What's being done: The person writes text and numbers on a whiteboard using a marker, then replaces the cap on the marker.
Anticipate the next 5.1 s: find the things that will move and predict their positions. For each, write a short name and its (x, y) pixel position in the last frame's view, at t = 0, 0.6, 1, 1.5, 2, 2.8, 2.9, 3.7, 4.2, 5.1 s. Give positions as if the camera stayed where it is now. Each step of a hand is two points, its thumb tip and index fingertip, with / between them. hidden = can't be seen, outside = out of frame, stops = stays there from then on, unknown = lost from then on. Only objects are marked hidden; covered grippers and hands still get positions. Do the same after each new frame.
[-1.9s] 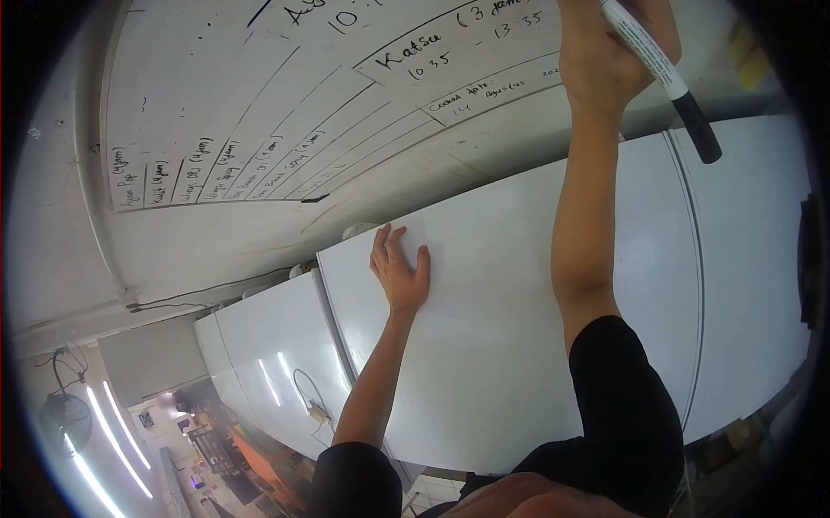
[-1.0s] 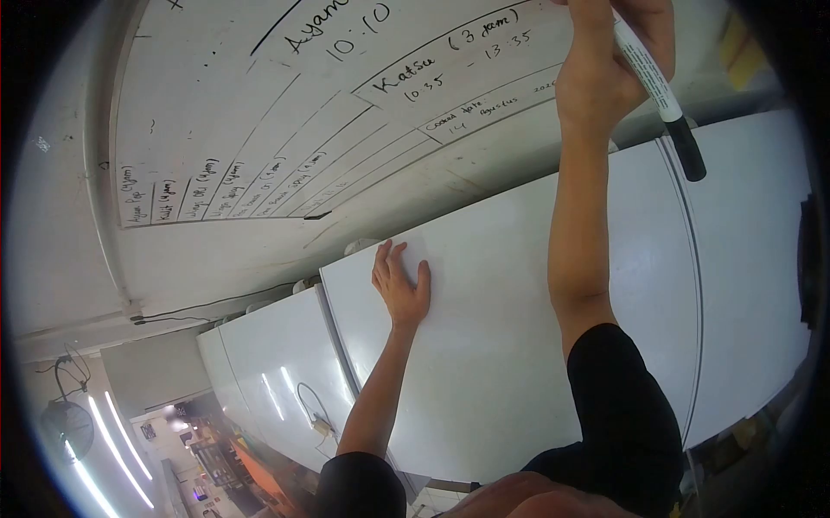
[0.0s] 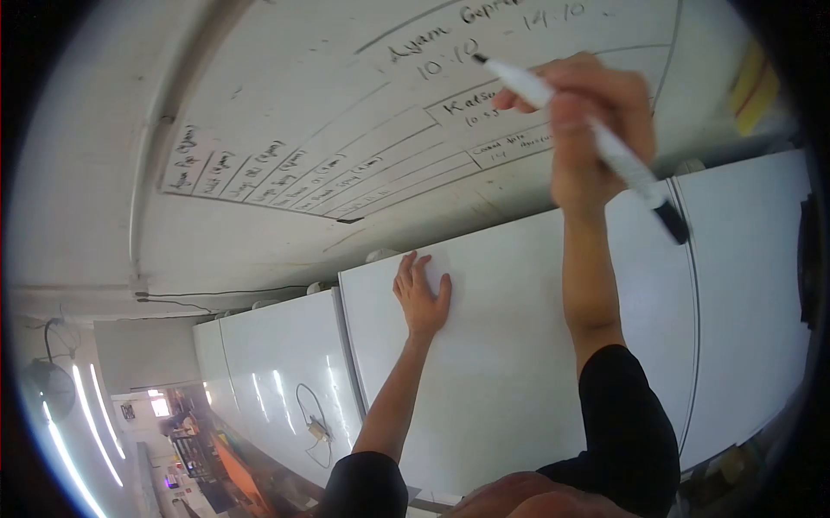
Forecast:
white whiteboard marker: (590, 129) (596, 56) (571, 47) (503, 47) (495, 48) (576, 81) (609, 183) (627, 448) stops
black marker cap: (670, 221) (671, 159) (661, 147) (612, 120) (596, 116) (660, 197) (658, 300) (602, 470) stops
left hand: (445, 279)/(428, 258) (444, 280)/(425, 260) (444, 279)/(425, 261) (443, 280)/(424, 261) (443, 279)/(424, 261) (442, 279)/(425, 260) (443, 279)/(425, 260) (446, 270)/(425, 250) (443, 270)/(429, 249) (440, 263)/(437, 242)
right hand: (524, 101)/(543, 75) outside outside (370, 16)/outside (368, 19)/(391, 0) (444, 22)/(457, 1) (520, 133)/(530, 111) (628, 443)/(635, 432) (627, 449)/(635, 445) (627, 447)/(636, 441)

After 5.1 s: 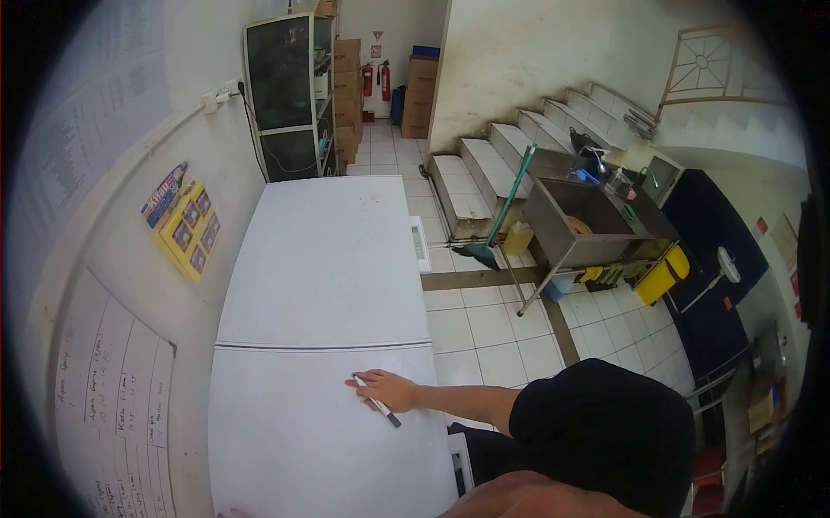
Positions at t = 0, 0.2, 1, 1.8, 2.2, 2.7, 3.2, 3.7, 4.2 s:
white whiteboard marker: (376, 401) (376, 401) (374, 399) (142, 429) (129, 432) (125, 430) (136, 411) stops
black marker cap: (394, 420) (395, 420) (392, 418) (138, 421) (119, 430) (114, 425) (141, 383) (154, 414) (153, 414)
right hand: (370, 402)/(364, 395) (370, 402)/(365, 395) (365, 401)/(359, 395) (134, 436)/(117, 422) (120, 436)/(108, 424) (118, 435)/(110, 426) (121, 418)/(115, 419) (113, 417)/(110, 405) (114, 419)/(111, 409)

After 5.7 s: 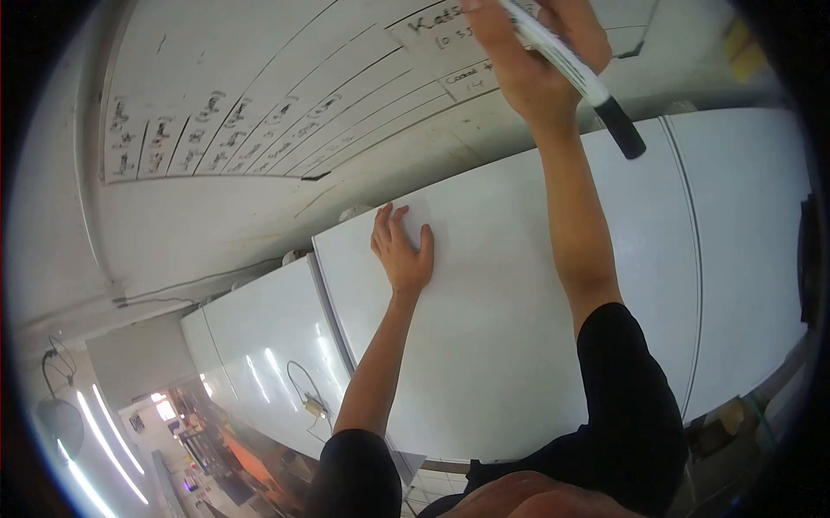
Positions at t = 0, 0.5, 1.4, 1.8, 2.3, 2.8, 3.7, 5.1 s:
white whiteboard marker: (560, 57) (578, 40) (579, 30) (634, 58) (636, 43) (598, 42) (614, 37) outside
black marker cap: (620, 127) (544, 112) (541, 93) (619, 140) (663, 118) (619, 124) (647, 112) (624, 139)

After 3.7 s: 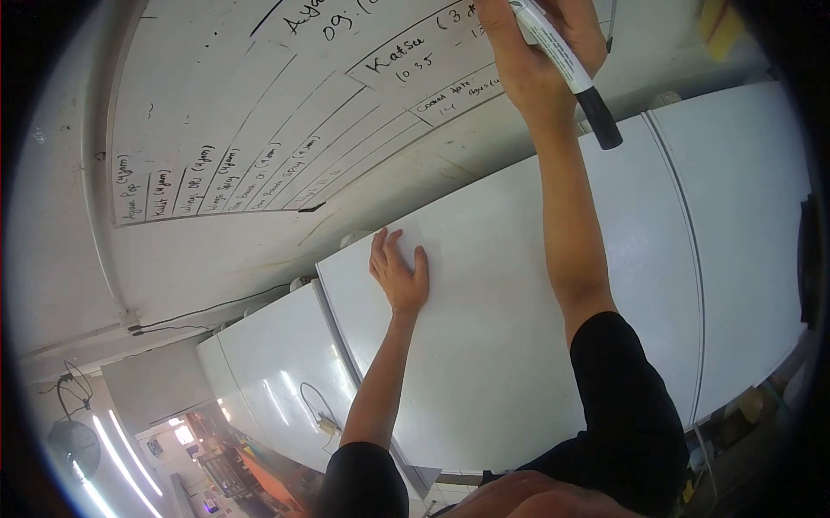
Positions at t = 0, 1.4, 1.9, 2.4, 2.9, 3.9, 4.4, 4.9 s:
white whiteboard marker: (555, 45) (470, 12) outside (580, 212) (595, 295) (334, 34) outside outside
black marker cap: (599, 118) (538, 163) (409, 123) (692, 270) (645, 331) (461, 136) (544, 19) (478, 46)
right hand: outside outside outside (462, 168)/(478, 161) (542, 276)/(555, 272) (250, 27)/outside outside (232, 3)/outside

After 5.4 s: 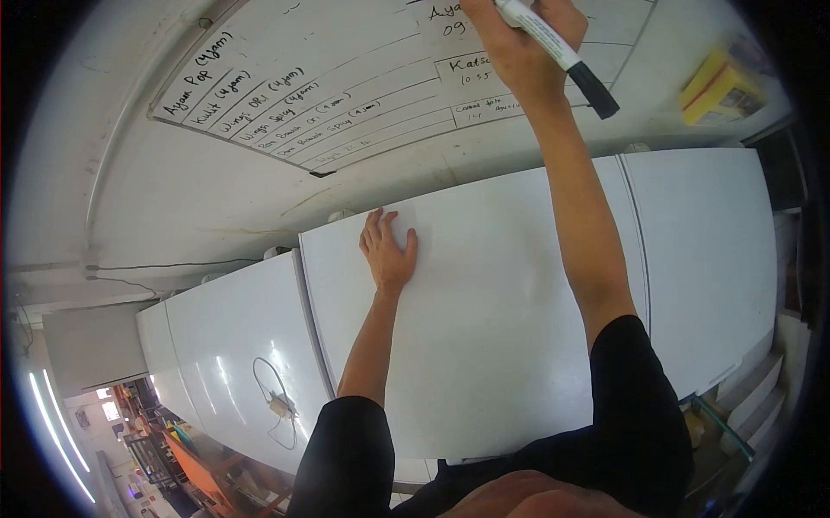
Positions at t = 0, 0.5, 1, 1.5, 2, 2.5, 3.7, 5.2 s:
white whiteboard marker: (543, 32) (559, 36) (551, 35) (570, 38) (510, 31) (615, 38) (628, 45) (644, 43)
black marker cap: (593, 89) (601, 93) (594, 89) (609, 94) (570, 81) (652, 93) (667, 103) (677, 94)

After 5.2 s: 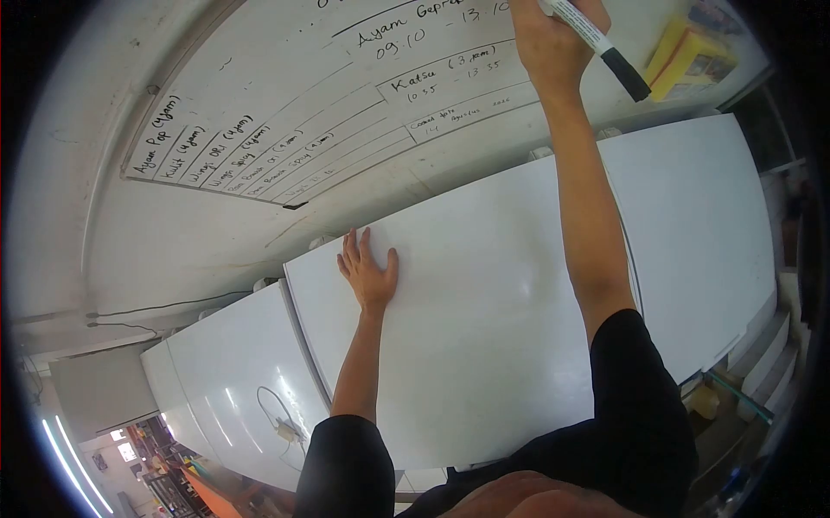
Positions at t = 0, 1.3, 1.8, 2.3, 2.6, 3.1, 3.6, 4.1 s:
white whiteboard marker: (581, 26) hidden (570, 365) (550, 464) (547, 514) outside outside outside
black marker cap: (625, 74) hidden (562, 315) (537, 443) (467, 463) outside outside (536, 514)
left hand: (391, 252)/(366, 230) (391, 253)/(367, 231) (419, 267)/(410, 243) (535, 442)/(547, 412) (438, 466)/(461, 449) outside outside outside/(540, 496)

